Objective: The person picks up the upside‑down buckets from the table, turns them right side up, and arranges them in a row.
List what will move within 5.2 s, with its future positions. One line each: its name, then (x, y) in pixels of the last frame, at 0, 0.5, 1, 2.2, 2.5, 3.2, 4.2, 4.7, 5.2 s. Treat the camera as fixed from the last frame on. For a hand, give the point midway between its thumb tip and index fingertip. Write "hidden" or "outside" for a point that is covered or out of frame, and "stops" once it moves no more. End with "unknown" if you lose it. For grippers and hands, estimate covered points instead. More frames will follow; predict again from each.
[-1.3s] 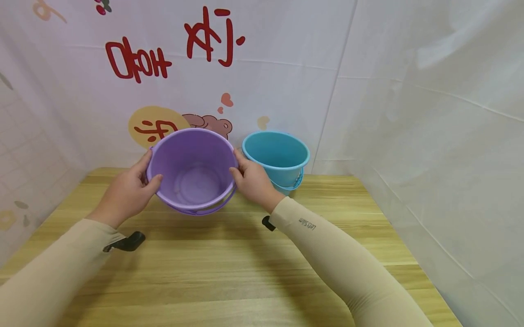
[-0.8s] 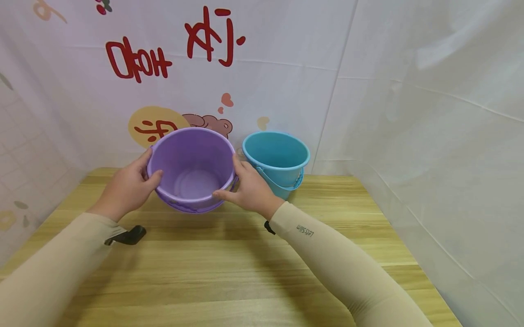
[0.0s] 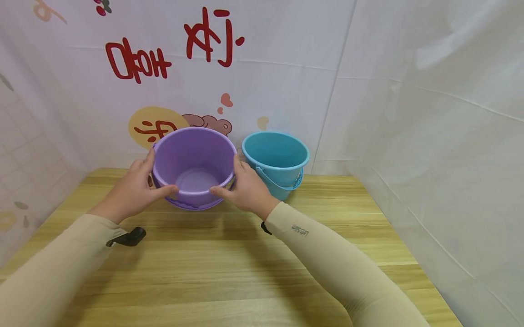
left hand: (167, 167) (169, 162) (170, 160) (174, 153) (174, 152) (176, 151) (176, 150) (178, 151) (182, 162)
right hand: (224, 170) (222, 167) (221, 164) (219, 159) (219, 159) (220, 157) (221, 158) (222, 158) (224, 165)

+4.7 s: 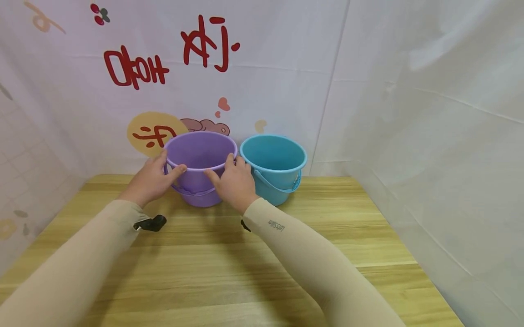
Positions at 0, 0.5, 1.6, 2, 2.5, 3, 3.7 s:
left hand: (176, 154) (181, 166) (213, 210) (215, 214) stops
right hand: (220, 161) (222, 167) (249, 205) (250, 211) (250, 210) unknown

